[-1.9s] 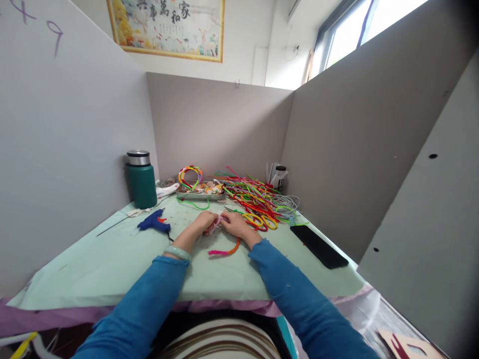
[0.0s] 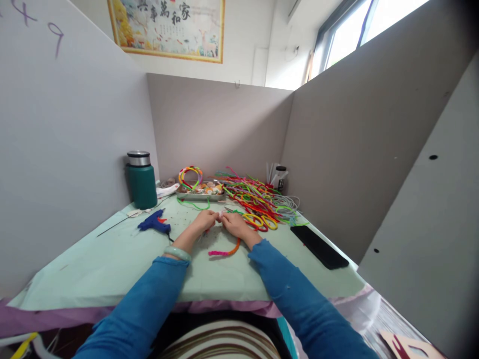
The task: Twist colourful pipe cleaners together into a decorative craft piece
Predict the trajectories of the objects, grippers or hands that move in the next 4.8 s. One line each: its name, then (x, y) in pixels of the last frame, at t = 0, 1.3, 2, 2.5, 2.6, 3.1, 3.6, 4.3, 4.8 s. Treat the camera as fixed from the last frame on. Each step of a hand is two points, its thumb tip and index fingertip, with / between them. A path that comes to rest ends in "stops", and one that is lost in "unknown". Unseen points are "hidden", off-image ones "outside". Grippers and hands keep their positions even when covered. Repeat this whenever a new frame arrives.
left hand: (220, 214)/(219, 221) (221, 216)/(220, 222) (220, 216)/(220, 223) (219, 216)/(219, 223) (219, 217)/(219, 223) (219, 218)/(218, 225) (220, 217)/(219, 223) (227, 219)/(221, 225) (228, 219)/(223, 224)

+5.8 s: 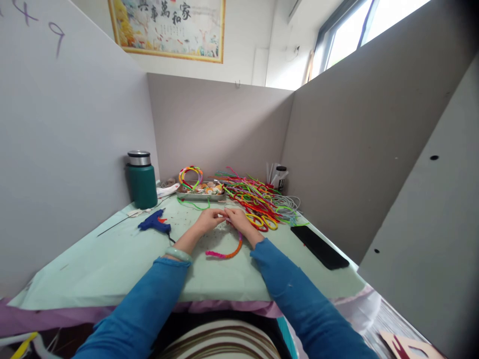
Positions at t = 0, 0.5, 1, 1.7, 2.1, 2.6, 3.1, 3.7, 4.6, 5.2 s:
left hand: (226, 219)/(228, 217) (226, 218)/(225, 219) (226, 218)/(223, 223) (226, 219)/(221, 226) (228, 220)/(219, 227) (227, 220)/(221, 226) (227, 218)/(222, 226) (222, 223)/(226, 220) stops

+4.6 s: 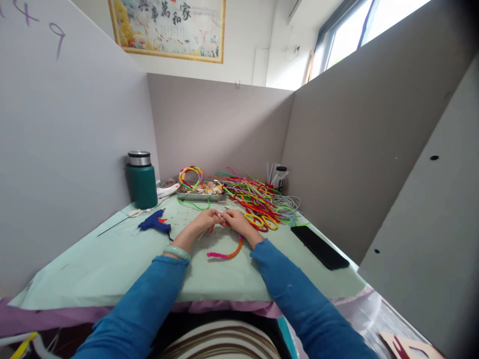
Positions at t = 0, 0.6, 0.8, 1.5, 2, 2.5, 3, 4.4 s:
right hand: (221, 213)/(223, 222) (222, 216)/(218, 215) (219, 217)/(217, 214) (224, 214)/(225, 218) (226, 215)/(226, 219) (225, 213)/(226, 220) (223, 210)/(225, 222) (222, 214)/(225, 224)

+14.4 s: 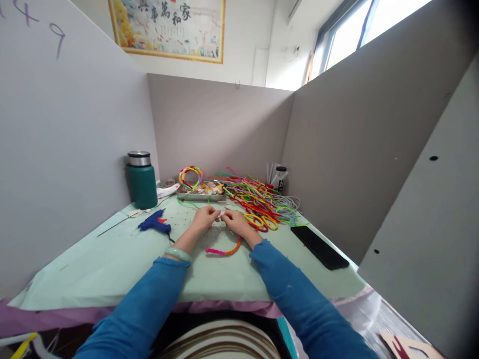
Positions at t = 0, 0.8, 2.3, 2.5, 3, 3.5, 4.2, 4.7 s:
left hand: (220, 212)/(219, 217) (221, 218)/(222, 216) (221, 218)/(221, 219) (220, 219)/(221, 220) (221, 220)/(221, 222) (222, 221)/(218, 226) (224, 220)/(219, 226) (226, 222)/(219, 227)

